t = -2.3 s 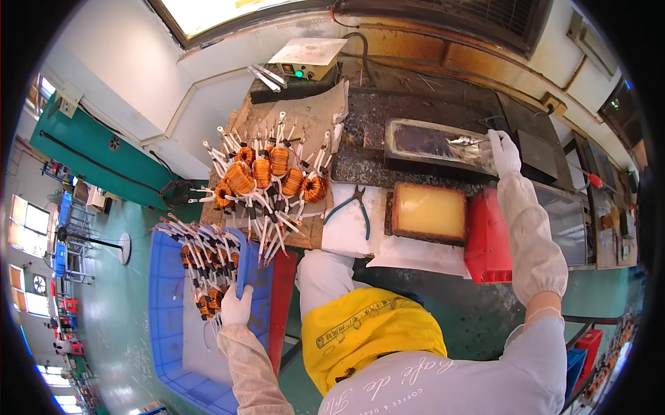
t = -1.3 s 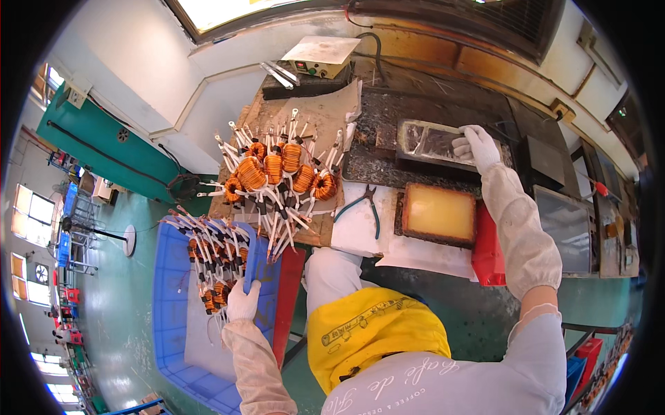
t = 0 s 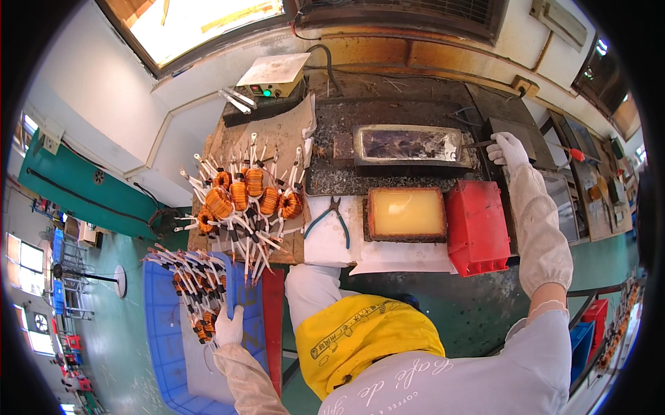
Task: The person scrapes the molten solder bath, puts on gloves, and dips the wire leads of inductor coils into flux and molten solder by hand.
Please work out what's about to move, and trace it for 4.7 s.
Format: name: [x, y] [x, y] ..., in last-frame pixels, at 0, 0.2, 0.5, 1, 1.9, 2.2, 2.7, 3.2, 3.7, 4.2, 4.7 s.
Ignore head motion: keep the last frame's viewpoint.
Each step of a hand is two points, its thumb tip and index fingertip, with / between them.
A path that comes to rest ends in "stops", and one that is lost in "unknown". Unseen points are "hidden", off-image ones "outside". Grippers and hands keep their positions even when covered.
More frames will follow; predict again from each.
flat metal scraper strip: [480, 144] [485, 143] [491, 135] [478, 131] [491, 146] [492, 147] [498, 142] [539, 173] [527, 164] [518, 154] [510, 145]
right hand: [499, 135]/[493, 136] [500, 133]/[496, 135] [507, 125]/[502, 125] [491, 122]/[487, 123] [508, 128]/[505, 130] [510, 130]/[507, 133] [517, 126]/[514, 128] [558, 169]/[556, 169] [545, 158]/[540, 158] [539, 150]/[536, 149] [521, 136]/[522, 137]

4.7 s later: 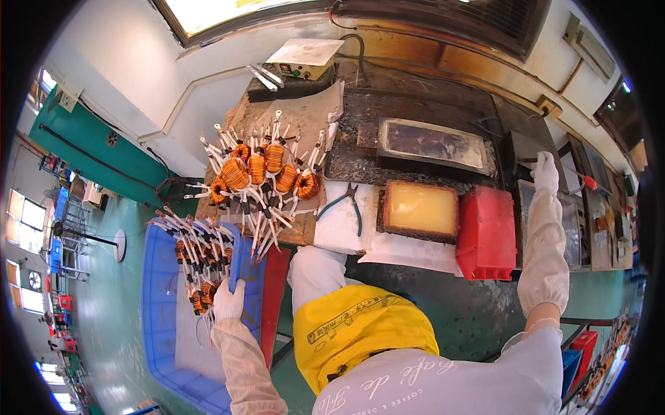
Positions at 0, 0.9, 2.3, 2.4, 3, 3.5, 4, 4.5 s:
flat metal scraper strip: [528, 160] [413, 120] [474, 142] [480, 145] [490, 132] [477, 137] [482, 158] [459, 129]
right hand: [540, 153]/[540, 154] [426, 105]/[422, 109] [493, 128]/[491, 131] [499, 130]/[496, 133] [509, 111]/[506, 121] [491, 122]/[490, 129] [499, 146]/[497, 152] [476, 119]/[474, 122]

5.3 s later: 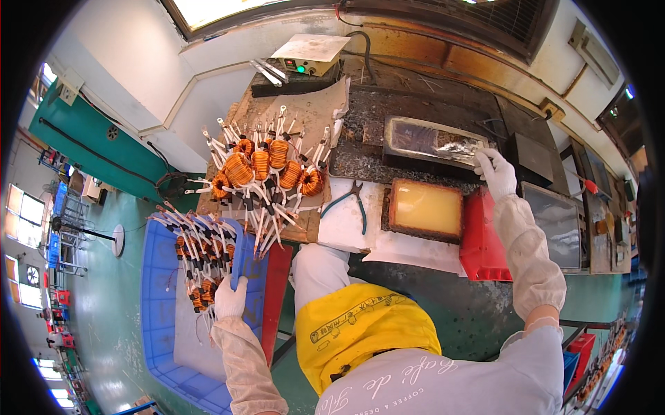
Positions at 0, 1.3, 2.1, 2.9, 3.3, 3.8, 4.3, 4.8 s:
flat metal scraper strip: [465, 153] [493, 153] [498, 156] [497, 145] [491, 150] [503, 143] [508, 150] [511, 150]
right hand: [479, 154]/[477, 152] [515, 147]/[510, 149] [519, 157]/[514, 153] [514, 164]/[512, 154] [509, 162]/[506, 155] [521, 152]/[518, 146] [527, 130]/[523, 136] [529, 131]/[526, 138]

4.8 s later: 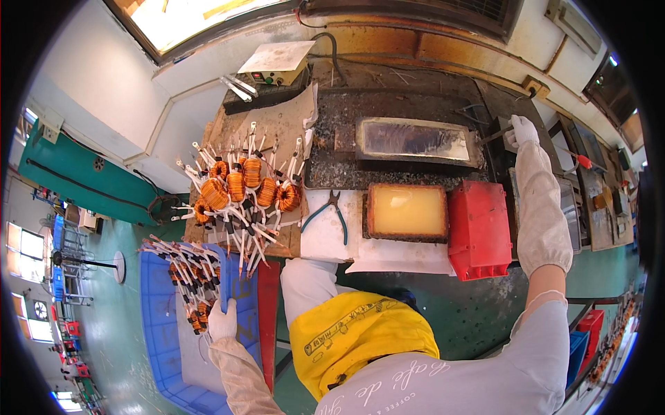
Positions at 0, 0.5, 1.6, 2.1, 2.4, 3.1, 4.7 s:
flat metal scraper strip: [496, 136] [510, 133] hidden hidden hidden hidden hidden
copper toroidal inductor coil with white leads: [195, 320] [195, 320] [195, 320] [195, 320] [195, 320] [182, 325] [387, 287]
left hand: [230, 300]/[226, 299] [230, 300]/[224, 298] [237, 298]/[231, 297] [203, 305]/[205, 299] [186, 331]/[186, 331] [183, 316]/[178, 320] [324, 313]/[332, 292]
right hand: [512, 114]/[510, 121] [533, 117]/[528, 122] [534, 170]/[533, 170] [502, 203]/[498, 195] [497, 199]/[496, 192] [497, 199]/[495, 193] [370, 307]/[375, 281]

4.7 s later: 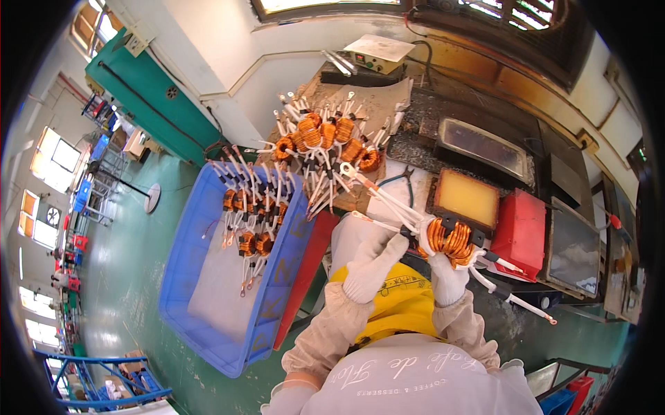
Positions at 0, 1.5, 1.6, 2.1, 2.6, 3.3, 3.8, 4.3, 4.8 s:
copper toroidal inductor coil with white leads: [450, 240] [528, 218] [524, 217] [518, 216] [518, 217] [531, 200] [528, 183] [524, 178] [521, 178]
left hand: [400, 239]/[407, 227] [392, 262]/[404, 264] [390, 267]/[403, 270] stops
right hand: [431, 255]/[441, 233] [524, 220]/[527, 212] [520, 219]/[525, 210] [513, 220]/[520, 210] [514, 220]/[520, 210] [529, 200]/[529, 197] [525, 181]/[527, 182] [523, 176]/[524, 177] [517, 177]/[519, 178]

